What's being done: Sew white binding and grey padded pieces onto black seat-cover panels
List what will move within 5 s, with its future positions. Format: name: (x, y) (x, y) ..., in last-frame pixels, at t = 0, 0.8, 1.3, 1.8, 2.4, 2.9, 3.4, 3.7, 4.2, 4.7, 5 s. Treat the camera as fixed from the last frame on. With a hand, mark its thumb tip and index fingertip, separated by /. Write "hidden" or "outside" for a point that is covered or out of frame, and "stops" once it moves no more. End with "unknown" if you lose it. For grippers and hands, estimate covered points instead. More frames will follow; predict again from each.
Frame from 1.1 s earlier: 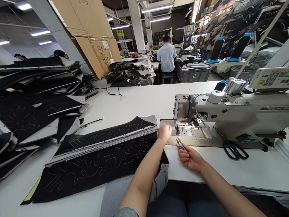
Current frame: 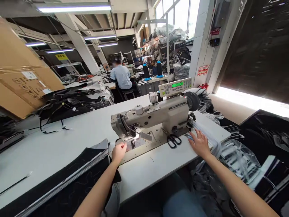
black and grey seat-cover panel with orange stripe: (72, 187) (72, 187) (72, 187) outside (52, 209) (56, 200) (51, 208) (57, 208) (66, 204) (75, 204) (79, 201)
left hand: (126, 144)/(123, 150) (107, 177)/(104, 166) (105, 182)/(102, 171) (104, 184)/(109, 180) (98, 182)/(103, 180) (93, 180)/(99, 176) (107, 162)/(105, 156) (106, 160)/(107, 154) (102, 166)/(106, 162) (122, 161)/(122, 155) (126, 159)/(126, 151)
right hand: (190, 138)/(190, 133) (181, 159)/(177, 149) (182, 157)/(178, 149) (184, 164)/(175, 154) (153, 170)/(144, 161) (156, 149)/(153, 145) (146, 140)/(147, 138) (140, 154)/(135, 152) (132, 186)/(128, 191) (130, 197)/(123, 199) (132, 191)/(124, 190)

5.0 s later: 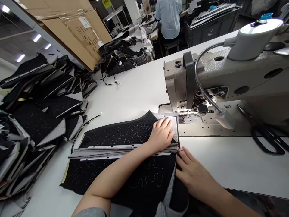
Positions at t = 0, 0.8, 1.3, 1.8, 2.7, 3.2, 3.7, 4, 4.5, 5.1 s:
black and grey seat-cover panel with orange stripe: (126, 160) (133, 158) (134, 158) (136, 157) (136, 156) (137, 152) (139, 154) (138, 153) (139, 148) (142, 145)
left hand: (172, 132)/(172, 122) (182, 132)/(181, 120) (182, 130)/(183, 120) (182, 127)/(183, 120) (183, 125)/(183, 120) (177, 128)/(179, 128) (181, 140)/(180, 131) (181, 137)/(181, 129) (181, 132)/(181, 126) (177, 125)/(180, 123)
right hand: (179, 174)/(169, 167) (184, 177)/(175, 173) (185, 176)/(175, 171) (188, 173)/(178, 170) (191, 172)/(180, 169) (198, 181)/(177, 164) (189, 183)/(178, 170) (189, 175)/(179, 171) (192, 175)/(179, 164) (189, 159)/(182, 158)

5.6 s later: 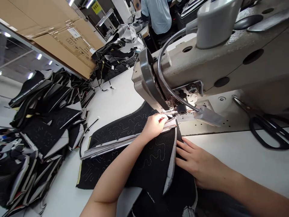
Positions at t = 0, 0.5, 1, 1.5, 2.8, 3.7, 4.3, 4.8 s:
black and grey seat-cover panel with orange stripe: (130, 151) (131, 151) (129, 143) (127, 145) (127, 142) (131, 141) (130, 142) (129, 138)
left hand: (166, 119)/(168, 122) (170, 127)/(174, 124) (173, 124)/(174, 118) (173, 128)/(175, 120) (171, 127)/(171, 119) (171, 146)/(172, 125) (170, 139)/(175, 123) (172, 135)/(173, 117)
right hand: (183, 175)/(170, 160) (183, 176)/(176, 172) (182, 161)/(171, 158) (186, 128)/(177, 124) (182, 124)/(175, 118) (189, 164)/(178, 164) (182, 154)/(173, 154) (187, 141)/(175, 139)

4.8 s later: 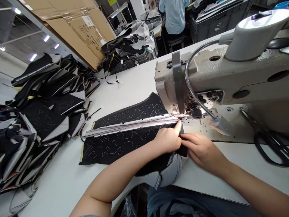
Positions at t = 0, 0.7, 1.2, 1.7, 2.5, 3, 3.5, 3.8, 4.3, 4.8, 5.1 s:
black and grey seat-cover panel with orange stripe: (135, 134) (132, 134) (134, 135) (136, 132) (136, 127) (139, 124) (138, 123) (136, 119) (135, 124) (131, 128) (132, 139)
left hand: (176, 138)/(179, 120) (175, 140)/(178, 124) (173, 140)/(180, 126) (172, 149)/(179, 128) (172, 137)/(181, 122) (171, 136)/(179, 121) (172, 132)/(179, 123) (167, 131)/(178, 126) (173, 130)/(178, 124) (166, 130)/(174, 129) (170, 128)/(179, 125)
right hand: (191, 145)/(180, 141) (188, 129)/(182, 121) (182, 158)/(172, 156) (189, 190)/(175, 169) (172, 160)/(168, 147) (165, 161)/(167, 142) (167, 153)/(166, 140) (169, 153)/(168, 138) (163, 153)/(166, 135) (165, 151)/(167, 135) (163, 145)/(165, 132)

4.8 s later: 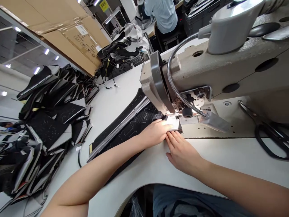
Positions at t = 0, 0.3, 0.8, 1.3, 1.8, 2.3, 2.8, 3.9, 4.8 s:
black and grey seat-cover panel with orange stripe: (129, 131) (130, 143) (131, 148) (138, 130) (133, 129) (125, 148) (101, 171) (99, 199) (91, 188)
left hand: (163, 131)/(172, 129) (167, 128)/(177, 124) (168, 126)/(178, 127) (166, 118)/(172, 117) (161, 119)/(164, 124) (157, 124)/(159, 128) (103, 133)/(96, 128) (126, 164)/(128, 150) (112, 127)/(115, 120)
right hand: (164, 152)/(165, 135) (162, 146)/(163, 132) (161, 151)/(163, 135) (163, 143)/(165, 138) (162, 148)/(164, 146) (164, 148)/(158, 145) (153, 152)/(142, 149) (152, 147)/(155, 143) (133, 145)/(140, 148)

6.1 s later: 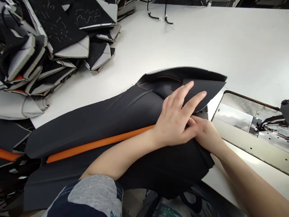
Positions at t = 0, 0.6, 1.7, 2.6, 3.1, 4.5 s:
black and grey seat-cover panel with orange stripe: (129, 136) (140, 129) (197, 124) (182, 118) (189, 116) (195, 120)
left hand: (206, 129)/(199, 99) (204, 124)/(196, 98) (236, 167)/(242, 111) (240, 150)/(249, 111) (231, 155)/(241, 116) (226, 150)/(247, 119)
right hand: (187, 119)/(190, 130) (209, 125)/(213, 123) (259, 118)/(238, 124) (245, 117)/(256, 135) (266, 118)/(252, 129) (282, 126)/(262, 136)

